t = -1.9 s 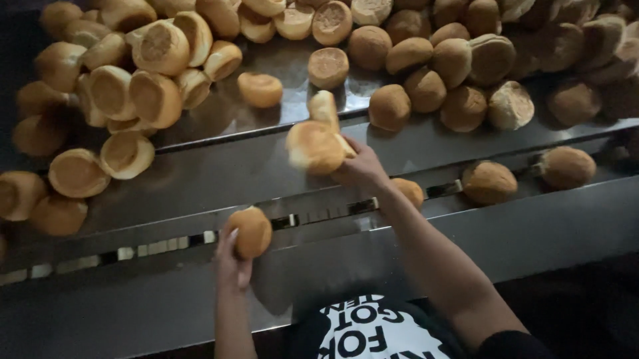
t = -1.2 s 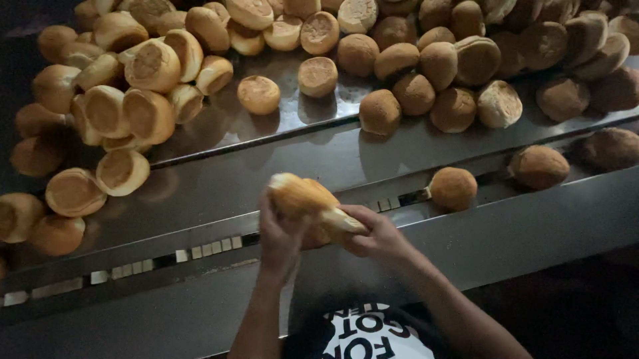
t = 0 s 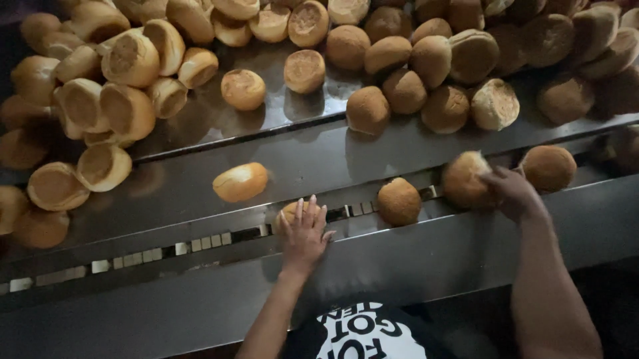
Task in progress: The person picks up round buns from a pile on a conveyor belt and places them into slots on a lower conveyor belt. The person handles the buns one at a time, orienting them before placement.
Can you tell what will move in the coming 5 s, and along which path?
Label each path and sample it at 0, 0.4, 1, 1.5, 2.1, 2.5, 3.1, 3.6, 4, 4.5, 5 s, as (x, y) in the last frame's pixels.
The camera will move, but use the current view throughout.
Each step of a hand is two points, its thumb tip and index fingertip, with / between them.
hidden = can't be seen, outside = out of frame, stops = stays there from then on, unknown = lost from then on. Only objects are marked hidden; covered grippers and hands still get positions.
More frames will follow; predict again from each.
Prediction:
round golden bun: (300, 215) (437, 173) (437, 173) (437, 173) (437, 173) (437, 173) (437, 173) hidden hidden hidden hidden
round golden bun: (467, 179) (546, 150) (546, 150) (546, 150) hidden hidden hidden hidden hidden hidden hidden
round golden bun: (241, 182) (222, 168) (232, 232) (239, 234) (244, 210) stops
round pale-bottomed bun: (494, 105) (491, 94) (382, 184) (350, 188) (350, 188) (350, 188) (350, 188) hidden hidden hidden hidden
round golden bun: (445, 110) (445, 110) (445, 110) (384, 151) (325, 216) (251, 223) (272, 200) stops
round golden bun: (367, 111) (367, 111) (367, 111) (367, 111) (308, 136) (163, 222) (226, 229) (245, 198) stops
round golden bun: hidden hidden hidden hidden hidden hidden hidden hidden hidden (63, 184) (167, 251)
round golden bun: hidden hidden hidden hidden hidden hidden hidden hidden hidden (62, 134) (166, 206)
round golden bun: (127, 111) (127, 111) (127, 111) (127, 111) (127, 111) (127, 111) (127, 111) (127, 111) (117, 105) (194, 195) (194, 195)
round golden bun: (85, 105) (85, 105) (85, 105) (85, 105) (85, 105) (85, 105) (85, 105) (85, 105) (60, 94) (119, 164) (119, 164)
left hand: (334, 232)/(324, 205) (262, 191)/(246, 164) (244, 247)/(244, 227) (285, 224)/(274, 200) (311, 156)/(307, 134) (188, 237)/(169, 218) (261, 247)/(238, 228) (154, 130)/(100, 106) (190, 85)/(149, 47) (240, 204)/(247, 163) (251, 242)/(238, 209)
right hand: (490, 185)/(485, 172) (477, 121)/(500, 80) (382, 186)/(385, 181) (370, 179)/(383, 150) (342, 243)/(331, 196) (285, 248)/(262, 224) (360, 215)/(375, 191) (340, 162)/(340, 145) (305, 181)/(303, 165) (281, 157)/(275, 113) (273, 206)/(258, 192)

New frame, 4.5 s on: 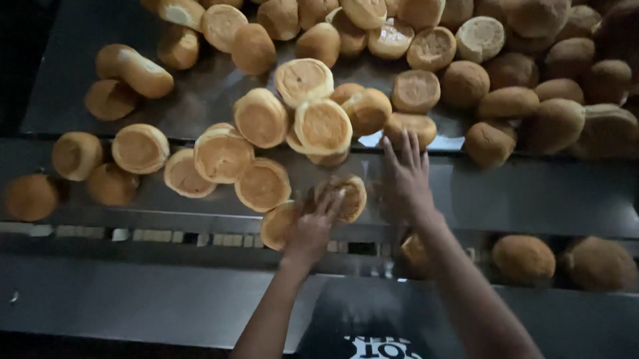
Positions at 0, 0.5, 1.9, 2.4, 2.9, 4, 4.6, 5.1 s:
round golden bun: (283, 225) (335, 308) (572, 328) outside outside outside hidden hidden
round golden bun: (344, 197) (361, 268) outside outside outside hidden hidden hidden
round golden bun: (263, 184) (263, 184) (263, 184) (442, 252) (436, 235) (426, 260) stops
round golden bun: (224, 154) (224, 154) (224, 154) (414, 262) (458, 289) (366, 281) outside outside
round golden bun: hidden hidden (303, 249) (349, 256) (349, 256) (508, 266) (584, 276) (584, 276)
round golden bun: (490, 144) (490, 144) (490, 144) (485, 152) (522, 267) outside outside hidden
round golden bun: (409, 130) (409, 130) (409, 130) (409, 130) (409, 130) (409, 130) (409, 130) (413, 147)
round golden bun: hidden (554, 134) (554, 134) (554, 134) (554, 134) (554, 134) (554, 134) (540, 122)
left hand: (324, 224)/(345, 186) (321, 263)/(316, 226) (300, 260)/(293, 237) (408, 277)/(410, 240) (407, 284)/(404, 231) (313, 260)/(307, 245) (402, 217)/(398, 190) (414, 173)/(411, 147)
right hand: (371, 184)/(385, 142) (348, 231)/(339, 214) (523, 249)/(541, 233) (476, 162)/(497, 146) (513, 288)/(526, 264) (487, 268)/(491, 257) (561, 196)/(589, 173) (505, 131)/(510, 119)

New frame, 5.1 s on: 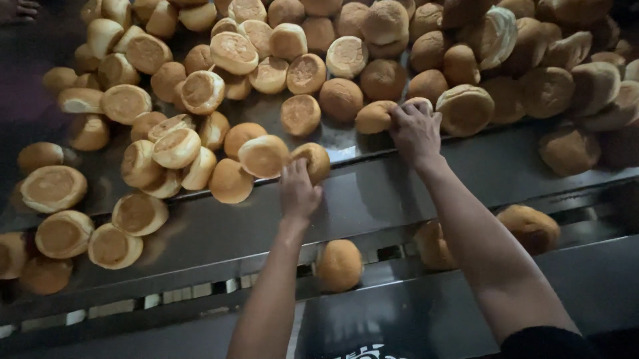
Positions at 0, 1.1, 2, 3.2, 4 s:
round golden bun: (310, 163) (279, 284) (345, 269) stops
round golden bun: (417, 110) (390, 250) (273, 278) (362, 264) (362, 264)
round golden bun: (376, 117) outside outside outside hidden
round golden bun: (140, 213) (140, 213) (142, 216) (233, 270) (161, 296)
round golden bun: (115, 245) (115, 245) (100, 253) (160, 322) (342, 269)
round golden bun: hidden hidden hidden (244, 287) (414, 259)
round golden bun: hidden hidden hidden (335, 218) (350, 220)
left hand: (316, 186)/(305, 164) (261, 291)/(261, 274) (157, 238)/(127, 220) (233, 291)/(226, 261) (150, 303)/(153, 295)
right hand: (390, 125)/(390, 114) (401, 266)/(398, 251) (271, 312)/(264, 292) (281, 240)/(276, 253) (352, 229)/(366, 197)

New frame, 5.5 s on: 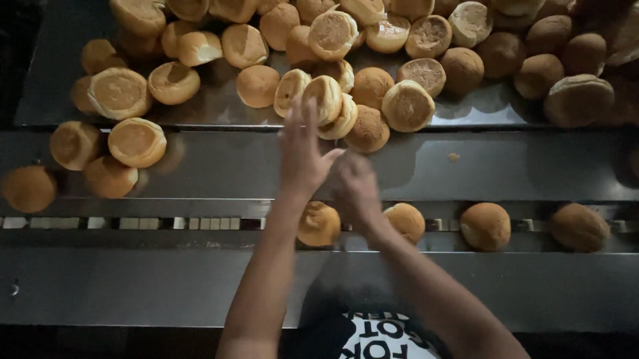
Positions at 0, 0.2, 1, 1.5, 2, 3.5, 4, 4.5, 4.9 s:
round golden bun: (407, 106) (407, 106) (412, 147) (406, 156) stops
round golden bun: (366, 129) (364, 128) (375, 162) (344, 237) (556, 308) (556, 308) (556, 308) (556, 308) hidden
round golden bun: (323, 100) (326, 96) (245, 161) (228, 177) (326, 252) (455, 267) stops
round golden bun: (340, 117) (347, 112) (283, 171) (298, 158) (298, 158) (300, 171) (205, 251) (577, 301) (577, 301)
round golden bun: hidden hidden (335, 177) (335, 177) (335, 177) (344, 188) (290, 250) (334, 248) (219, 266)
left hand: (340, 150)/(309, 99) (351, 135)/(333, 82) (231, 164)/(245, 156) (196, 176)/(211, 166) (310, 235)/(303, 214) (304, 167)/(289, 154) (206, 228)/(192, 222) (302, 252)/(277, 223) (243, 232)/(203, 220)
right hand: (333, 188)/(331, 167) (362, 160)/(370, 120) (378, 146)/(370, 155) (362, 228)/(354, 204) (340, 268)/(334, 224) (345, 193)/(345, 169) (314, 243)/(309, 218) (348, 245)/(347, 244) (347, 250)/(342, 233)

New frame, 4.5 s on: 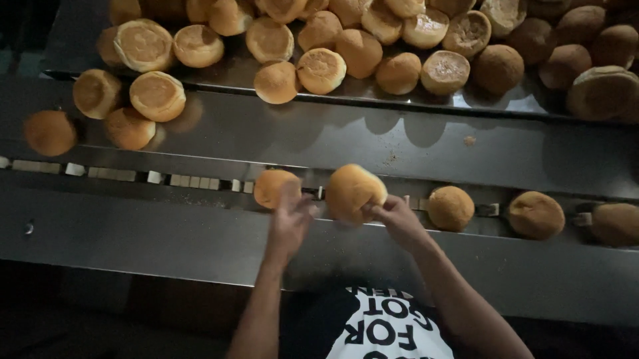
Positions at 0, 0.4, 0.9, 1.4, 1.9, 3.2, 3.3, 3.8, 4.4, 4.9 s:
round golden bun: (355, 193) (254, 177) (366, 165) (366, 165) (366, 165) (366, 165) (366, 165) (366, 165) (366, 165) hidden
round golden bun: (321, 71) (321, 71) (321, 71) (340, 76) (362, 142) (373, 199) (382, 201) (447, 177) stops
round golden bun: hidden hidden hidden (306, 43) (318, 152) (377, 180) stops
round golden bun: (277, 82) (277, 82) (277, 82) (282, 89) (231, 110) (233, 111) (233, 108) (291, 176) (315, 159) (315, 159)
left hand: (317, 208)/(294, 181) (260, 186)/(221, 172) (290, 156)/(257, 128) (318, 107)/(316, 86) (325, 175)/(332, 158) (251, 129)/(215, 107) (251, 125)/(216, 98) (286, 203)/(286, 182) (159, 125)/(143, 116) (109, 30)/(87, 23)
right hand: (361, 208)/(360, 209) (359, 214)/(355, 200) (378, 209)/(374, 197) (406, 207)/(403, 194) (360, 171)/(360, 137) (377, 233)/(364, 220) (387, 228)/(374, 219) (412, 229)/(403, 211) (402, 236)/(390, 220) (409, 241)/(394, 223)

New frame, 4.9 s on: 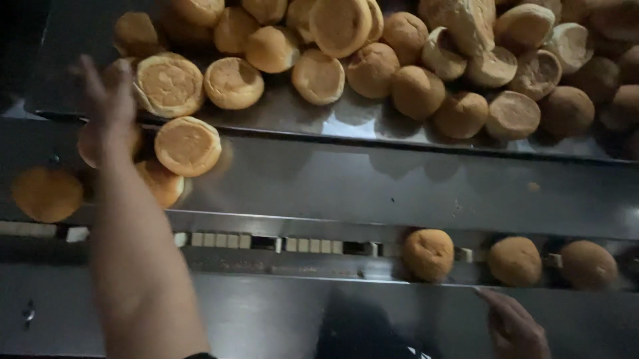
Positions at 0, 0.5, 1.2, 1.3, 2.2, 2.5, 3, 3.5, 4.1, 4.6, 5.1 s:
round golden bun: (513, 116) (513, 116) (513, 116) (513, 116) (513, 116) (513, 116) (513, 116) (513, 116) (533, 130) (487, 154) (461, 187)
round golden bun: hidden (347, 205) (347, 205) (347, 205) (537, 267) (415, 257) (400, 253) (396, 259) (430, 251) (485, 264) (485, 264)
round golden bun: hidden (340, 134) (553, 330) outside outside stops
round golden bun: hidden (385, 150) outside outside outside outside outside outside outside hidden hidden
round golden bun: hidden (634, 267) (634, 267) (634, 267) (634, 267) (634, 267) outside (619, 329) outside stops
round golden bun: (460, 115) (460, 115) (460, 115) (460, 115) (460, 115) (460, 115) (460, 115) (460, 115) (460, 115) (455, 160) (376, 236)
left hand: (126, 70)/(95, 61) (357, 132)/(338, 106) (363, 238)/(336, 220) (379, 262)/(369, 243) (525, 270)/(516, 242) (386, 254)/(387, 248) (370, 256)/(360, 239) (365, 259)/(360, 242) (443, 271)/(436, 239) (455, 264)/(439, 233) (397, 242)/(368, 222)
right hand: (493, 313)/(476, 293) (440, 287)/(427, 267) (540, 247)/(566, 220) (576, 248)/(610, 223) (614, 281)/(624, 260) (572, 265)/(583, 249) (490, 215)/(510, 192) (464, 241)/(465, 227) (508, 184)/(531, 143) (465, 184)/(474, 163) (461, 223)/(467, 193)

